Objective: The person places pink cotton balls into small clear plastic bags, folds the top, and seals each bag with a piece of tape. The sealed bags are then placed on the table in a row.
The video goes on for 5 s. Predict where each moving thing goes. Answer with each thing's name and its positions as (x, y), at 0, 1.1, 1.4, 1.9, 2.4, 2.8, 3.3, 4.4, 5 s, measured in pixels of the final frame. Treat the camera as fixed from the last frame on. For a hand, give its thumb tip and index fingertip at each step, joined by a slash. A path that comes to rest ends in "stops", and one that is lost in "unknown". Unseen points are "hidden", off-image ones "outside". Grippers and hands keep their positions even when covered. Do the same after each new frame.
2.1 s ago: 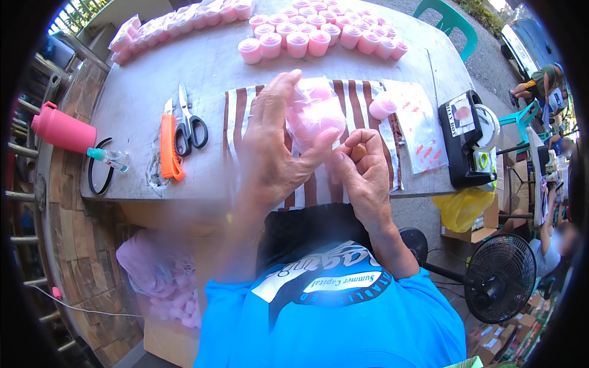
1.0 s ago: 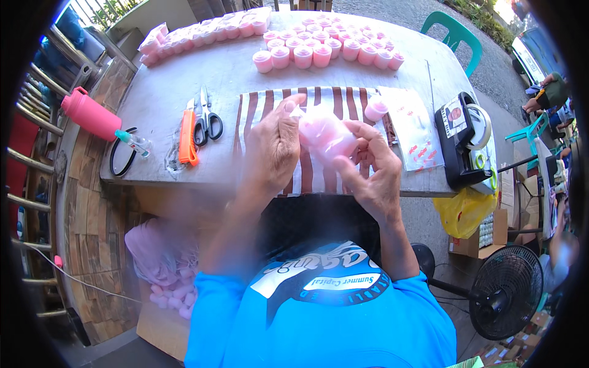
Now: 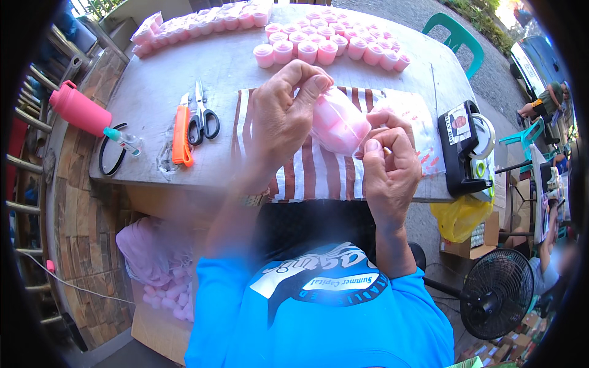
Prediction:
clear bag filled with pink cups: (339, 121) (344, 113) (344, 114) (345, 115) (343, 113) (344, 112) (346, 138) (326, 138) (339, 124)
left hand: (324, 77)/(325, 82) (343, 63)/(343, 70) (343, 64)/(342, 71) (336, 67)/(336, 69) (331, 59)/(325, 59) (363, 142)/(337, 60) (356, 159)/(339, 78) (350, 142)/(344, 89) (337, 122)/(324, 74)
right hand: (366, 140)/(367, 147) (376, 130)/(380, 124) (379, 129)/(383, 124) (379, 133)/(387, 124) (383, 132)/(385, 126) (376, 138)/(387, 108) (367, 138)/(361, 122) (344, 170)/(348, 147) (496, 183)/(500, 173)

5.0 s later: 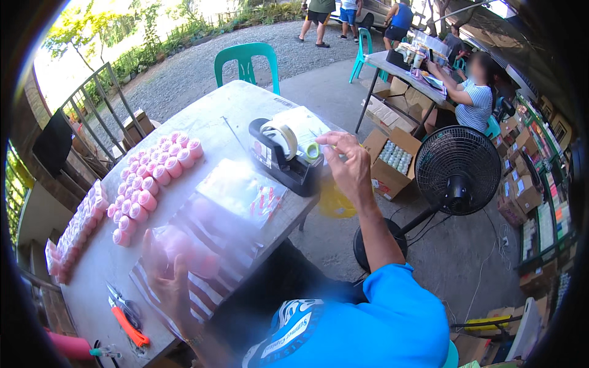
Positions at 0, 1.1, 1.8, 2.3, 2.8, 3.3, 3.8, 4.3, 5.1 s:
clear bag filled with pink cups: (182, 251) (182, 249) (175, 250) (175, 248) (186, 249) (181, 247) (186, 246) (182, 250) (178, 264)
strip of clear tape: hidden (314, 151) (322, 166) (336, 175) (194, 221) (196, 234) hidden hidden hidden
left hand: (178, 254)/(148, 230) (175, 253)/(151, 232) (172, 251)/(152, 232) (181, 249)/(154, 229) (198, 245)/(159, 229) (200, 246)/(181, 233) (203, 253)/(181, 242) (193, 263)/(171, 241) (198, 271)/(153, 258)
right hand: (325, 149)/(319, 139) (326, 152)/(327, 137) (324, 174)/(318, 155) (336, 183)/(326, 155) (199, 235)/(181, 190) (203, 242)/(196, 212) (206, 244)/(207, 229) (205, 267)/(201, 245) (210, 270)/(198, 262)

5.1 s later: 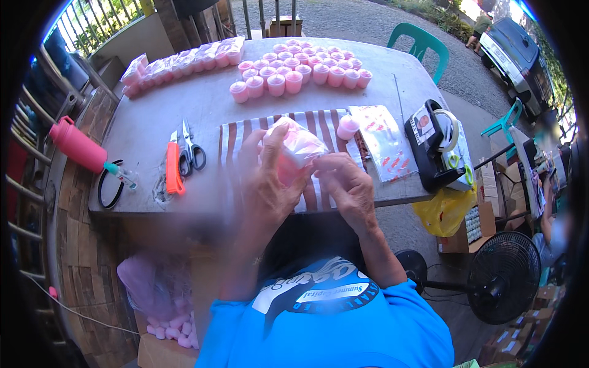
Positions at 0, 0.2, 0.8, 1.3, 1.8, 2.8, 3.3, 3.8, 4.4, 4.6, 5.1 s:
clear bag filled with pink cups: (296, 150) (296, 156) (306, 162) (309, 162) (313, 161) (307, 163) (306, 152) (315, 152) (310, 145) stops
strip of clear tape: hidden hidden hidden hidden hidden hidden hidden (447, 151) (450, 182) (448, 181) (448, 191)
left hand: (306, 170)/(281, 126) (305, 173)/(288, 129) (316, 184)/(303, 129) (324, 180)/(313, 134) (328, 176)/(321, 139) (307, 164)/(294, 130) (309, 146)/(302, 117) (315, 150)/(307, 119) (306, 145)/(296, 118) stops
right hand: (319, 178)/(315, 163) (324, 165)/(327, 145) (320, 174)/(313, 159) (327, 182)/(321, 168) (328, 179)/(327, 167) (359, 186)/(363, 170) (447, 161)/(449, 155) (447, 159)/(451, 150) (449, 194)/(454, 179) (445, 188)/(451, 172) (446, 204)/(455, 181)

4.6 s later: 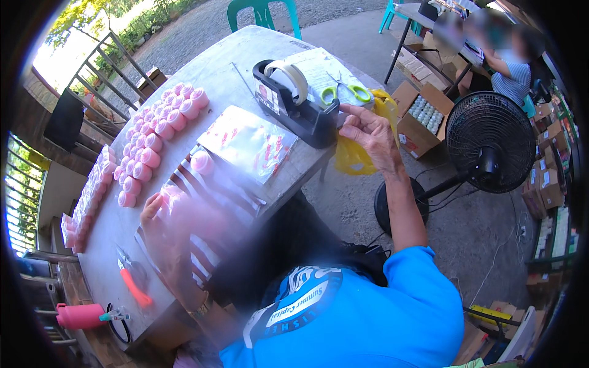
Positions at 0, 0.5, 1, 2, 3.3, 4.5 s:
clear bag filled with pink cups: (182, 210) (183, 207) (202, 201) (204, 203) (167, 199) (97, 238)
strip of clear tape: (341, 118) (350, 127) (166, 197) (199, 217) hidden hidden
left hand: (179, 214)/(160, 198) (182, 216)/(158, 200) (199, 211)/(155, 208) (196, 226)/(180, 212) (186, 217)/(115, 223) (103, 243)/(92, 246)
right hand: (343, 128)/(339, 107) (358, 141)/(350, 111) (180, 210)/(152, 173) (208, 224)/(200, 197) (246, 210)/(234, 187) (230, 215)/(235, 204)

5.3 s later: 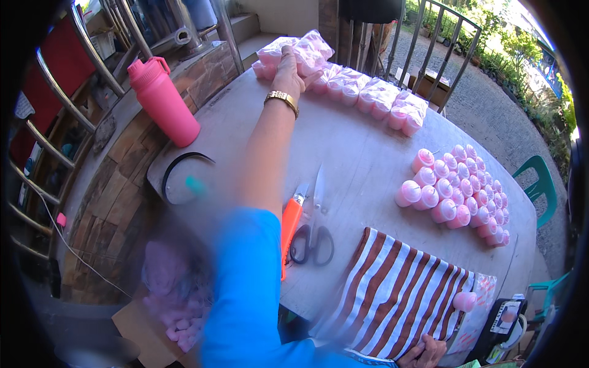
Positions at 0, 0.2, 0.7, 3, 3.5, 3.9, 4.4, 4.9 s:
clear plastic bag: hidden hidden hidden hidden (473, 290) (474, 285) (494, 307) (397, 305)
left hand: (281, 40)/(292, 56) (276, 46)/(292, 62) (308, 66)/(272, 52) unknown
right hand: (423, 342)/(426, 334) (424, 342)/(427, 333) (423, 344)/(428, 333) outside/(496, 366) (468, 303)/(481, 292) (480, 292)/(483, 291) (489, 315)/(489, 319) (404, 327)/(408, 314)

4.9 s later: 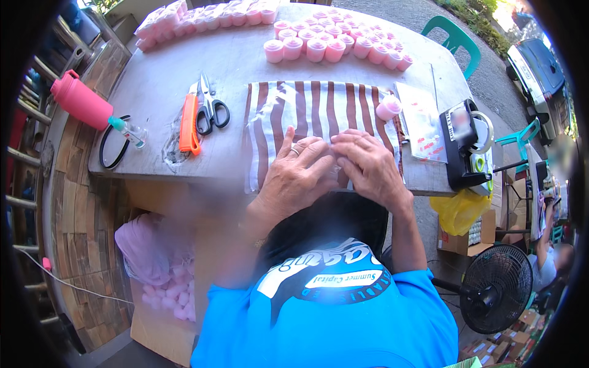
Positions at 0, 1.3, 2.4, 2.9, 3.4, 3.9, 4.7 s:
clear plastic bag: (322, 138) (315, 120) (304, 106) (303, 105) (296, 92) (299, 100) (297, 97)
small pink cup: (388, 109) (388, 109) (347, 143) (342, 137) (330, 120) (333, 119) (303, 113)
small pink cup: (404, 63) (404, 63) (404, 63) (404, 63) (404, 63) (409, 74) (315, 129)
left hand: (332, 180)/(333, 157) (315, 154)/(312, 151) (333, 134)/(333, 123) (336, 136)/(338, 118) (323, 134)/(325, 108) (314, 141)/(314, 122) (301, 133)/(299, 125)
right hand: (344, 156)/(338, 141) (335, 154)/(333, 146) (343, 154)/(349, 133) (335, 148)/(344, 127) (341, 127)/(345, 112) (408, 77)/(411, 60) (326, 140)/(325, 110)

